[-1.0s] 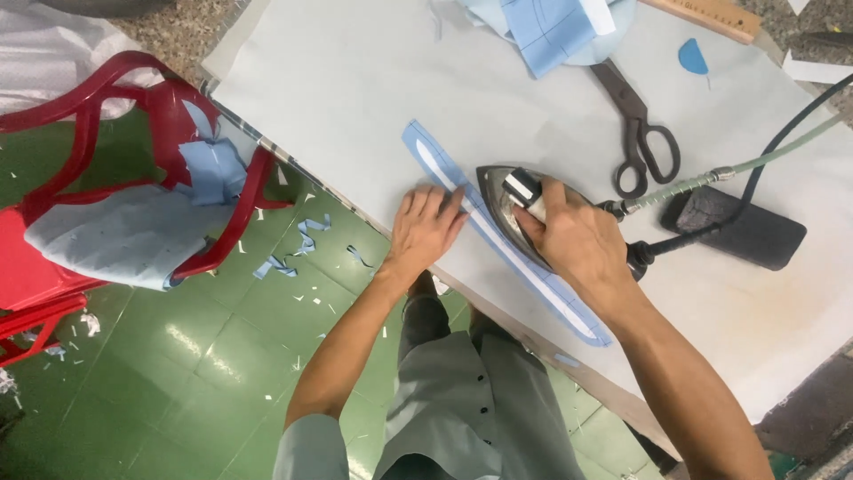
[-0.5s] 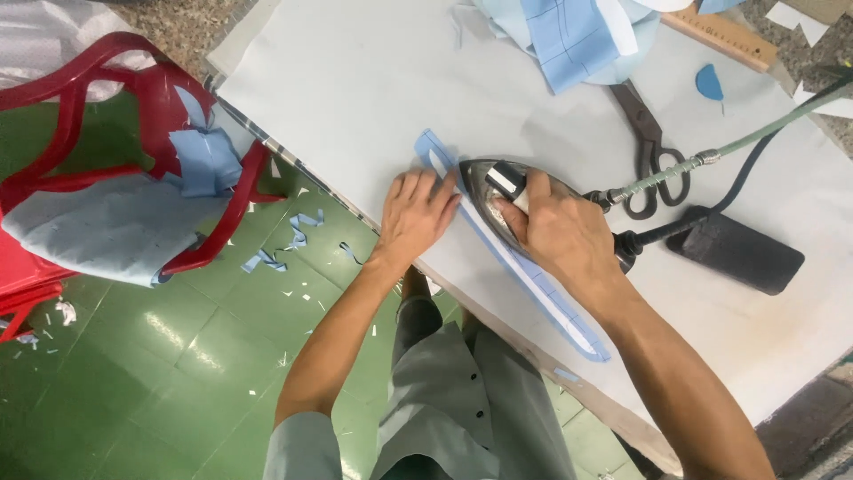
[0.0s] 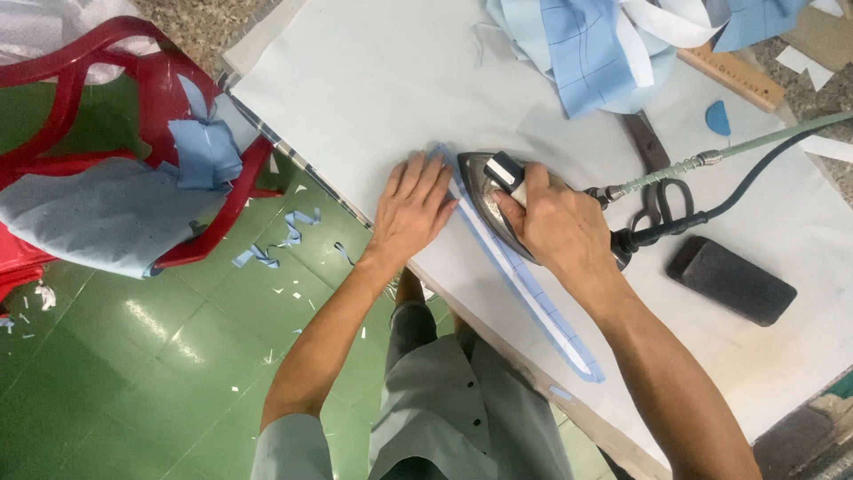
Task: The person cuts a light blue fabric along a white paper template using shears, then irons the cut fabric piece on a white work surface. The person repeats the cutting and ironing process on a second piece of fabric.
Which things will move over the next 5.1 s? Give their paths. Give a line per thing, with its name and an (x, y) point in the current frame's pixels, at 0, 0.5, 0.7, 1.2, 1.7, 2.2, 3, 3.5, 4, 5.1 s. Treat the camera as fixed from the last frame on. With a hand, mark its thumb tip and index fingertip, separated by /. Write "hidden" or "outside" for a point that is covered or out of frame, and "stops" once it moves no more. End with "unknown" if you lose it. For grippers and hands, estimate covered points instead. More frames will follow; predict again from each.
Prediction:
steam iron: (530, 208) (528, 196) (521, 187) (513, 167) (512, 171) (588, 266) (744, 384) stops
black rectangular pressing block: (733, 280) (733, 280) (733, 280) (733, 280) (733, 280) (733, 280) (718, 276) (557, 185) (512, 241) (690, 334)
left hand: (458, 200)/(453, 167) (455, 207)/(448, 157) (453, 207)/(443, 160) (450, 204)/(439, 158) (449, 202)/(436, 156) (444, 204)/(441, 164) (442, 206)/(435, 167) (439, 203)/(431, 159) (428, 205)/(415, 158) (497, 261)/(472, 219)
right hand: (498, 199)/(535, 183) (494, 195)/(531, 176) (488, 185)/(527, 167) (487, 171)/(517, 152) (484, 174)/(515, 152) (550, 253)/(579, 242) (690, 286)/(718, 223) (521, 217)/(565, 140) (473, 249)/(488, 205) (552, 309)/(556, 294)

